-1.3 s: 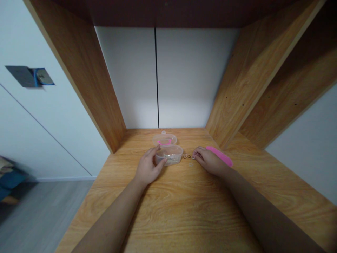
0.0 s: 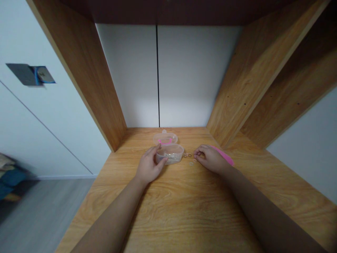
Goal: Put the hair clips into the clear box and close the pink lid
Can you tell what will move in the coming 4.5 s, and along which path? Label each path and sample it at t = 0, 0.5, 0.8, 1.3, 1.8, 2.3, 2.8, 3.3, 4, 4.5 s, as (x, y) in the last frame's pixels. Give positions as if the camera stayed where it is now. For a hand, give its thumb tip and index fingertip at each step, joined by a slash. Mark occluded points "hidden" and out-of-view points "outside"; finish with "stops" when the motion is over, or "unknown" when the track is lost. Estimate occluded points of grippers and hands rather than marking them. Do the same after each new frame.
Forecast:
small black hair ring: (190, 155) (190, 155) (189, 155) (189, 155) (186, 156) (186, 156) (184, 160) stops
right hand: (197, 156)/(195, 156) (195, 155)/(195, 157) (191, 157)/(190, 157) (192, 155)/(190, 156) (186, 157)/(185, 156) (191, 157)/(186, 157) (191, 159)/(185, 161) (185, 161)/(184, 164) (187, 160)/(187, 162) (194, 157)/(193, 159)

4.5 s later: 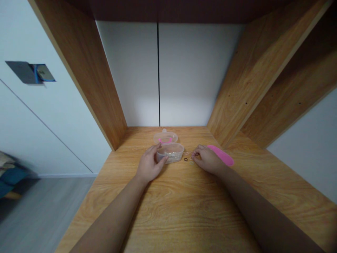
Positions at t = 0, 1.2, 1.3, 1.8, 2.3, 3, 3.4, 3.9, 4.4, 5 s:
clear plastic box with hinged lid: (170, 152) (170, 152) (170, 152) (170, 152) (173, 153) (179, 155) (179, 156) (178, 155) (172, 151) (171, 151)
pink oval insert tray: (221, 155) (221, 155) (221, 155) (218, 152) (199, 144) (176, 156) (176, 157) (176, 158) (173, 149) (172, 149)
left hand: (166, 157)/(162, 143) (166, 156)/(162, 143) (166, 157)/(162, 143) (166, 157)/(162, 143) (168, 160)/(164, 143) (175, 169)/(172, 147) (176, 169)/(174, 149) (176, 171)/(174, 149) (168, 159)/(162, 142) (168, 160)/(162, 143)
right hand: (194, 156)/(194, 159) (189, 153)/(189, 154) (189, 154)/(189, 155) (209, 148)/(213, 147) (195, 147)/(194, 138) (174, 167)/(170, 160) (177, 167)/(169, 160) (177, 170)/(170, 156) (205, 143)/(201, 142) (190, 155)/(188, 154)

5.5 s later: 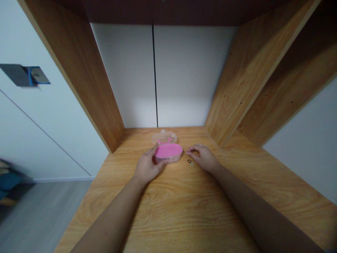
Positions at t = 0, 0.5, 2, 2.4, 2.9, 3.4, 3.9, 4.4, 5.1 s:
clear plastic box with hinged lid: (168, 153) (172, 155) (168, 152) (168, 152) (168, 151) (173, 158) (174, 157) (171, 155) (171, 155)
pink oval insert tray: (168, 150) (172, 154) (168, 149) (168, 150) (168, 149) (173, 156) (174, 156) (172, 152) (171, 153)
small pale hair ring: (187, 153) (187, 147) (172, 148) (172, 148) (173, 148) (180, 154) (181, 154) (177, 150) (177, 151)
small pale hair ring: hidden hidden (183, 151) (183, 152) (184, 149) (182, 152) (179, 157) (177, 152) (176, 153)
left hand: (165, 161)/(159, 145) (168, 164)/(163, 146) (164, 161)/(159, 144) (165, 161)/(159, 145) (165, 161)/(159, 144) (170, 167)/(167, 148) (170, 167)/(167, 148) (167, 163)/(162, 146) (167, 163)/(162, 145)
right hand: (188, 153)/(188, 154) (189, 149)/(187, 149) (198, 147)/(198, 149) (183, 152)/(183, 153) (186, 149)/(185, 151) (182, 153)/(182, 153) (186, 151)/(186, 149) (189, 160)/(190, 159) (193, 152)/(192, 154)

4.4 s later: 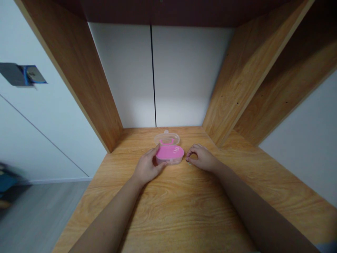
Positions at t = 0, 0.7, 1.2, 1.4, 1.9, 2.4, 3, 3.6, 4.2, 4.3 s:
small black hair ring: (187, 160) (188, 156) (188, 156) (187, 155) (186, 148) (179, 155) stops
small pale hair ring: hidden hidden hidden hidden hidden hidden (189, 163) (187, 155) hidden hidden
right hand: (187, 159)/(188, 158) (191, 151)/(190, 153) (189, 155)/(188, 156) (189, 156)/(188, 155) (188, 147)/(188, 150) (183, 149)/(181, 151) (191, 160)/(190, 162) (188, 154)/(187, 156) (197, 149)/(197, 154) (197, 150)/(197, 154)

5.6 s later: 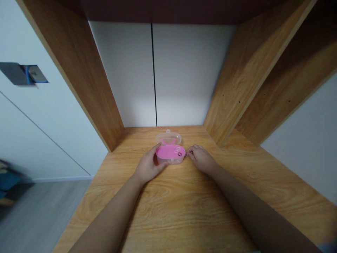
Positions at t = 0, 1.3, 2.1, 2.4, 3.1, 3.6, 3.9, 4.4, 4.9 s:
left hand: (167, 162)/(161, 144) (169, 166)/(155, 138) (170, 166)/(158, 139) (170, 164)/(171, 148) (172, 163)/(172, 150) (173, 165)/(171, 150) (173, 165)/(171, 151) (170, 167)/(165, 145) (170, 167)/(166, 146)
right hand: (189, 153)/(189, 156) (188, 143)/(188, 135) (184, 152)/(184, 145) (183, 152)/(178, 149) (177, 168)/(176, 152) (176, 167)/(175, 152) (175, 166)/(176, 153) (179, 168)/(178, 145) (178, 169)/(176, 146)

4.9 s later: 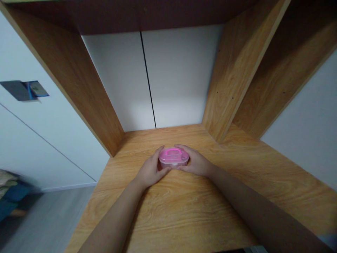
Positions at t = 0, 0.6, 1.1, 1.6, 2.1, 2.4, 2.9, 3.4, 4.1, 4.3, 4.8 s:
clear plastic box with hinged lid: (174, 157) (174, 158) (188, 139) (207, 138) (209, 140) (209, 140) (209, 140) (209, 140) (208, 139) (207, 138) (188, 141)
pink oval insert tray: (174, 156) (174, 155) (189, 137) (207, 136) (209, 137) (209, 137) (209, 137) (209, 137) (207, 136) (206, 135) (188, 139)
left hand: (170, 168)/(164, 147) (169, 168)/(164, 147) (168, 166)/(160, 144) (168, 166)/(163, 146) (167, 166)/(163, 146) (168, 167)/(170, 156) (168, 167)/(171, 160) (168, 167)/(171, 160) (168, 167)/(171, 161) (168, 167)/(171, 161) (167, 166)/(168, 151)
right hand: (178, 169)/(175, 146) (177, 169)/(175, 146) (187, 145)/(194, 132) (201, 141)/(214, 134) unknown

